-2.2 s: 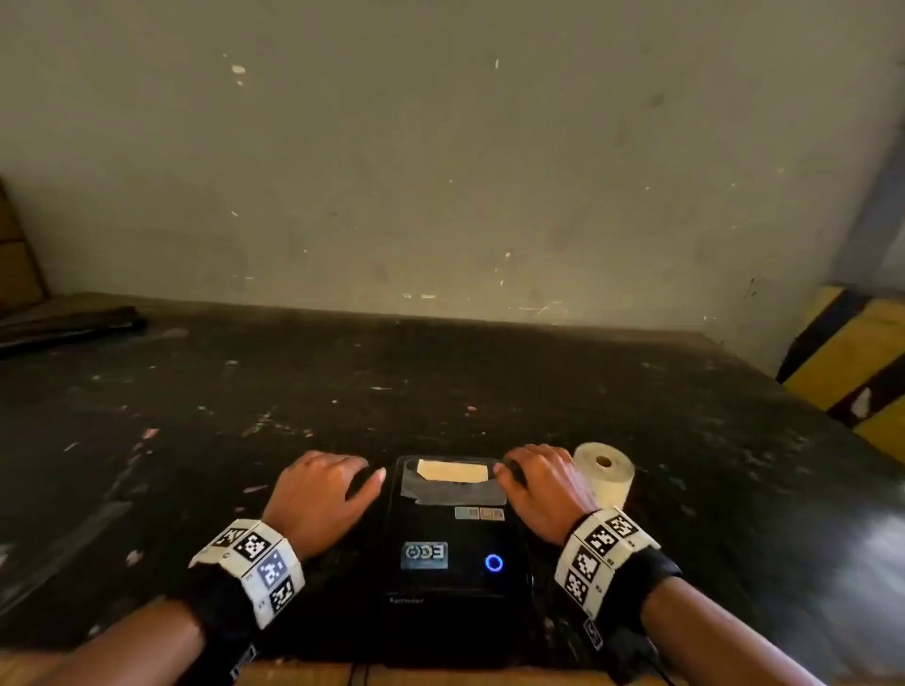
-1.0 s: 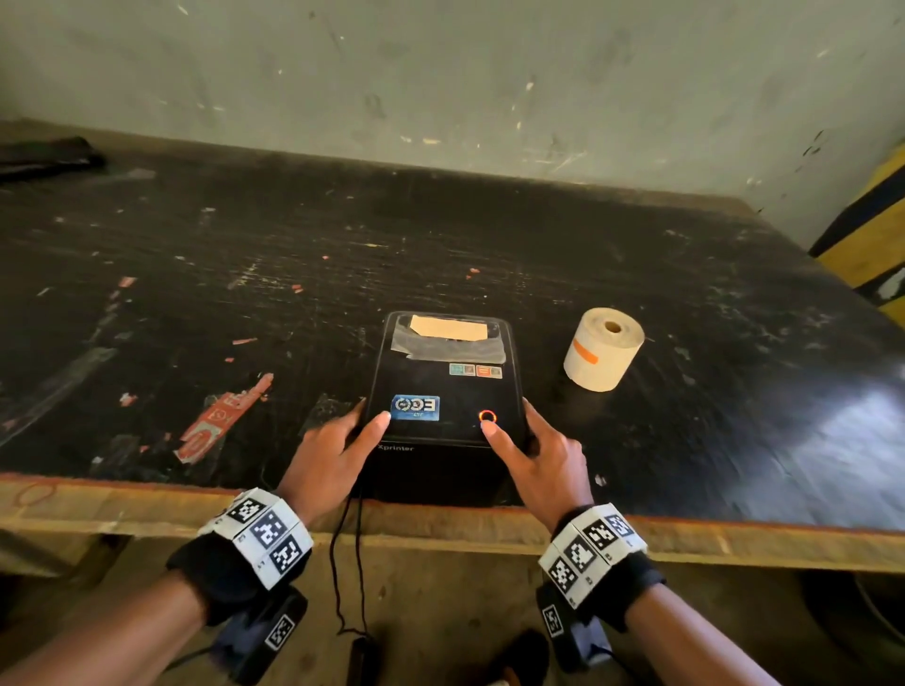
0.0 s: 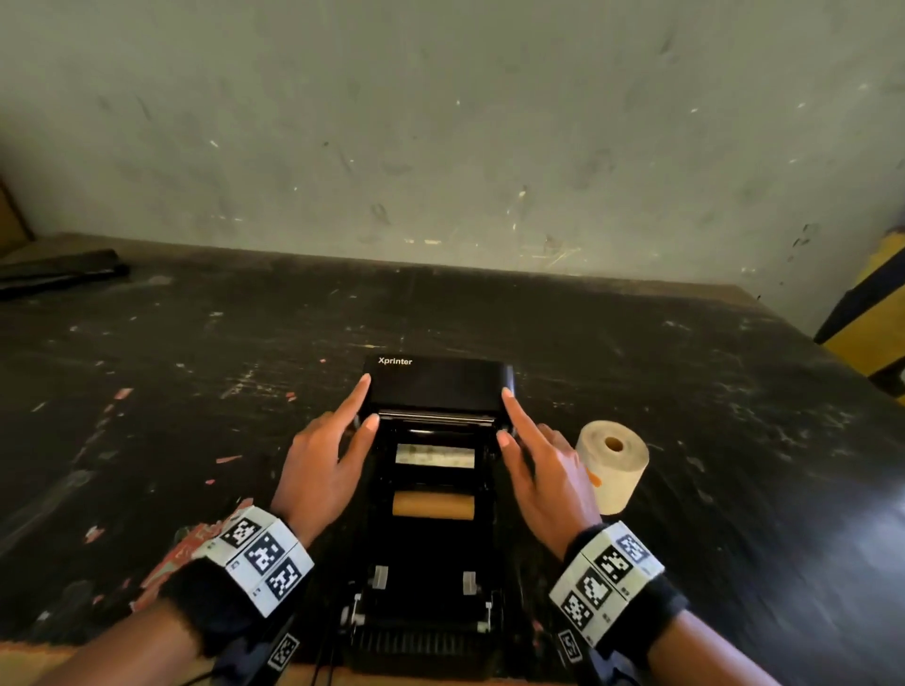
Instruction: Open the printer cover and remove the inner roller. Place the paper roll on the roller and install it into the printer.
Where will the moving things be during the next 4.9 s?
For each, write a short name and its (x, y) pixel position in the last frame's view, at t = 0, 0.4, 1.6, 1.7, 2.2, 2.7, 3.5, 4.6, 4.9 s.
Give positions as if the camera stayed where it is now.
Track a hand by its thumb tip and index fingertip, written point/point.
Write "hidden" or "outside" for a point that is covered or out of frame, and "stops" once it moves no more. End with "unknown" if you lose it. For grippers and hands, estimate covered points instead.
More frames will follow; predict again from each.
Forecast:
brown cardboard core: (433, 505) (433, 505) (552, 514) (589, 531) (665, 564) (664, 563) (650, 549) (642, 565) (640, 560)
black roller spindle: hidden hidden (596, 520) (634, 533) (706, 571) (658, 564) (648, 549) (652, 591) (657, 592)
black roller end plate: hidden hidden (508, 497) (546, 509) (620, 547) (576, 540) hidden hidden hidden
left hand: (376, 418)/(368, 368) (397, 423)/(377, 361) (514, 510)/(512, 460) (552, 525)/(548, 475) (627, 546)/(611, 508) (582, 547)/(572, 510) (637, 557)/(620, 542) (626, 575)/(617, 559) (618, 541)/(604, 512)
right hand: (499, 439)/(508, 387) (492, 433)/(510, 371) (589, 550)/(577, 501) (624, 561)/(612, 514) (704, 585)/(682, 550) (708, 576)/(684, 544) (687, 557)/(671, 522) (702, 585)/(681, 562) (695, 536)/(685, 520)

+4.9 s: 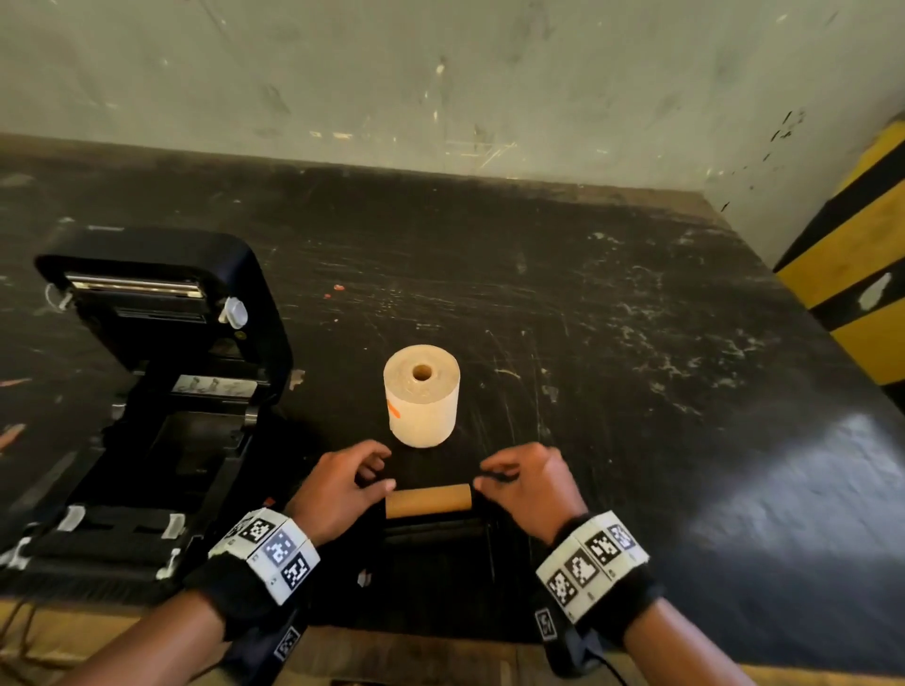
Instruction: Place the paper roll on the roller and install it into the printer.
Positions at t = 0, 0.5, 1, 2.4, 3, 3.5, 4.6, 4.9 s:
white paper roll: (421, 395) (419, 394) (484, 398) (453, 422) stops
orange tape strip: (393, 409) (395, 410) (482, 388) (469, 413) (470, 421) (543, 538) hidden hidden
left hand: (394, 482)/(393, 449) (394, 446)/(393, 390) (453, 413)/(465, 365) (431, 448)/(446, 402) (438, 435)/(450, 390) (440, 435)/(449, 386) (430, 446)/(441, 400) (425, 446)/(441, 401)
right hand: (475, 479)/(475, 460) (419, 418)/(406, 361) (506, 417)/(510, 363) (464, 408)/(468, 381) (471, 418)/(467, 416) (548, 523)/(545, 518) (474, 523)/(493, 511) (478, 536)/(487, 528)

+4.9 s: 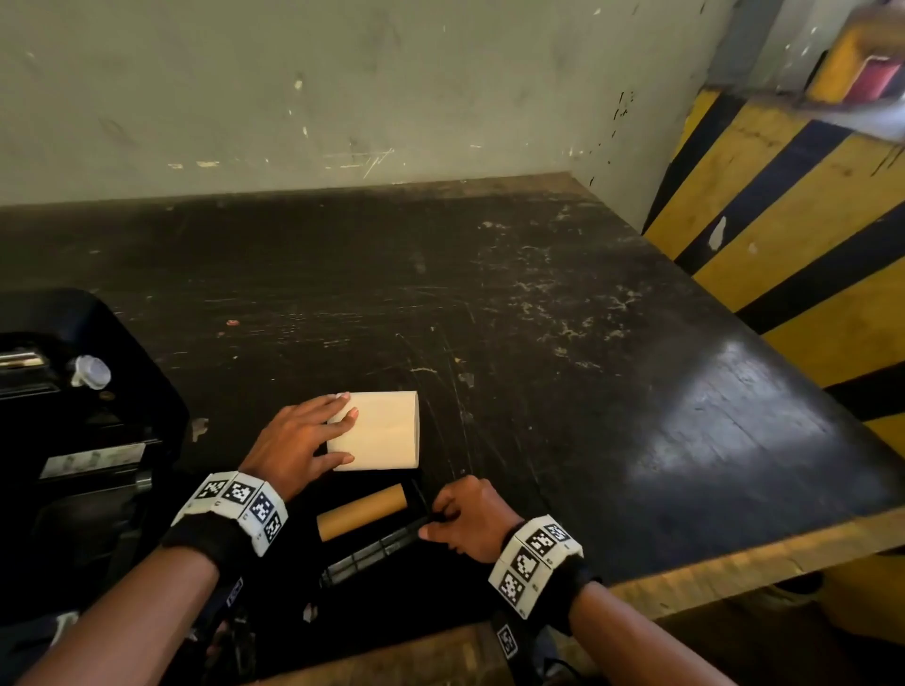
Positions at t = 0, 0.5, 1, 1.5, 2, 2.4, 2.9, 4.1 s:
black roller spindle: (379, 552) (476, 441) (468, 437) (461, 419) (436, 417) (428, 406) hidden (325, 425)
white paper roll: (375, 430) (374, 430) (375, 427) (377, 422) (377, 418) (381, 410) stops
left hand: (347, 459)/(355, 411) (345, 451)/(357, 403) (345, 451)/(357, 399) (347, 448)/(356, 396) (348, 447)/(359, 396) (362, 433)/(362, 386) (359, 426)/(358, 383) (293, 540)/(272, 511)
right hand: (418, 532)/(426, 522) (515, 446)/(528, 448) (499, 448)/(511, 453) (494, 420)/(506, 414) (450, 422)/(452, 410) (418, 425)/(406, 401) (407, 421)/(399, 365) (410, 436)/(404, 370)

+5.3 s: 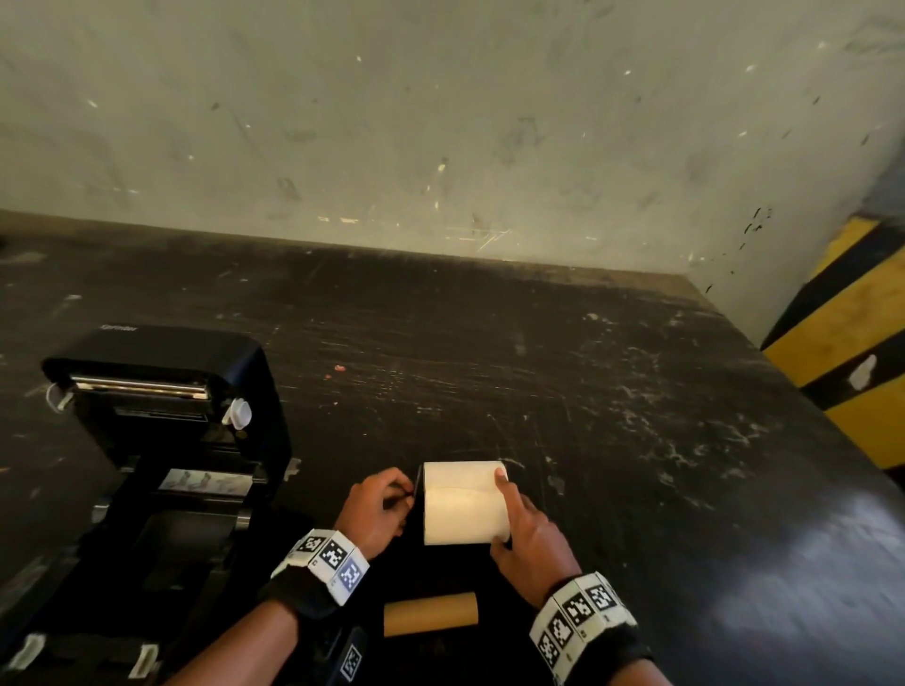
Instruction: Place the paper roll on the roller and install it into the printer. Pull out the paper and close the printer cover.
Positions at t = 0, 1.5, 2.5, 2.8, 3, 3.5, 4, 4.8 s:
white paper roll: (464, 502) (462, 519) (68, 523) (85, 541) (102, 547) (117, 548) (122, 555) (109, 557)
left hand: (411, 500)/(414, 497) (438, 542)/(432, 471) (30, 565)/(40, 471) (51, 578)/(64, 491) (61, 579)/(80, 495) (78, 582)/(96, 500) (71, 594)/(98, 535) (39, 589)/(79, 537)
right hand: (490, 538)/(500, 461) (483, 531)/(494, 485) (98, 544)/(132, 482) (103, 555)/(143, 495) (119, 564)/(164, 507) (140, 562)/(177, 509) (153, 589)/(171, 536) (147, 585)/(167, 540)

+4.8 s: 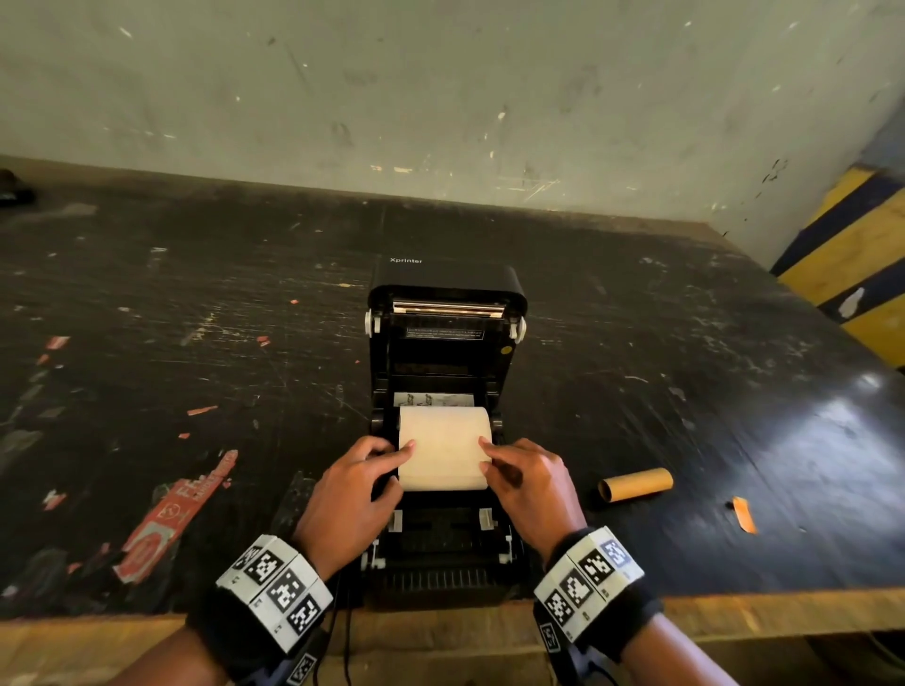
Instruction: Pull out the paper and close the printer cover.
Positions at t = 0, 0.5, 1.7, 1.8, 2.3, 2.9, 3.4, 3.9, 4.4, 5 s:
left hand: (401, 473)/(416, 433) (408, 466)/(416, 433) (404, 492)/(398, 488) (404, 498)/(399, 491) (405, 496)/(398, 485) (406, 494)/(398, 485) (402, 487)/(395, 473) (406, 491)/(418, 439) (397, 495)/(413, 472) (426, 612)/(428, 599)
right hand: (483, 464)/(478, 432) (483, 464)/(484, 450) (482, 494)/(488, 485) (480, 494)/(487, 485) (481, 492)/(490, 484) (479, 495)/(492, 485) (476, 496)/(488, 471) (475, 494)/(485, 465) (482, 499)/(484, 474) (472, 593)/(458, 575)

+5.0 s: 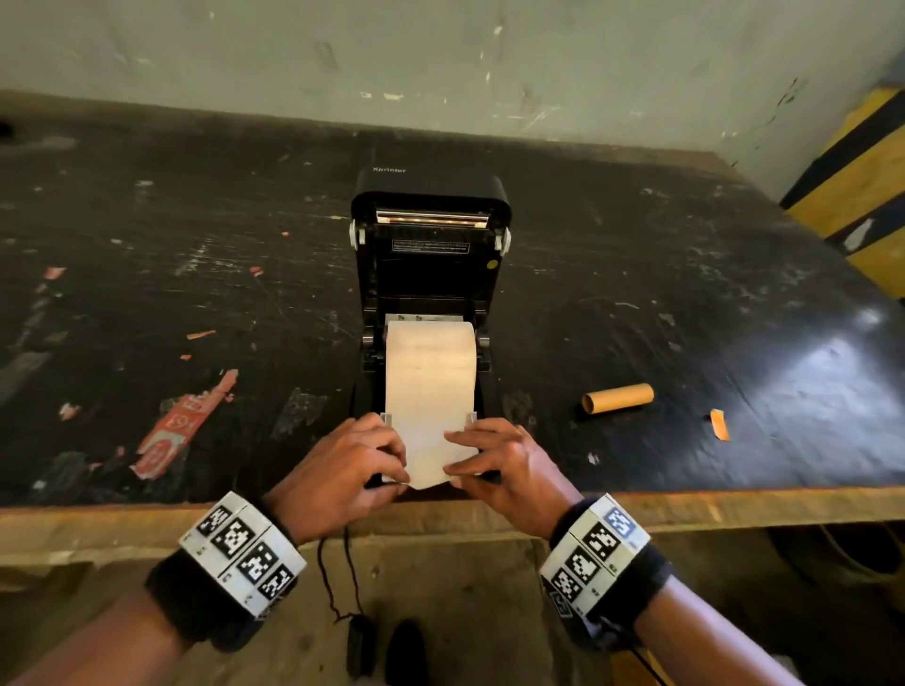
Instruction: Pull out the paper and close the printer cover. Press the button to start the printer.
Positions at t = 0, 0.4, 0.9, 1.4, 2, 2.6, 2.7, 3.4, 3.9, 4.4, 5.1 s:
black printer cover: (430, 233) (430, 233) (430, 233) (430, 233) (431, 221) (435, 271) (435, 296) (432, 370) (434, 380) stops
left hand: (412, 490)/(415, 483) (414, 539)/(418, 529) (420, 572)/(424, 545) (370, 315)/(375, 299) (373, 177)/(385, 188) (381, 259)/(370, 211) (383, 298)/(372, 245) (387, 453)/(364, 370) (389, 461)/(364, 382) (394, 464)/(362, 383) (399, 464)/(362, 382)
right hand: (456, 479)/(443, 465) (465, 526)/(451, 508) (477, 557)/(461, 539) (501, 298)/(499, 254) (492, 184)/(487, 207) (493, 279)/(506, 228) (494, 312)/(503, 259) (478, 449)/(484, 369) (477, 459)/(487, 381) stops

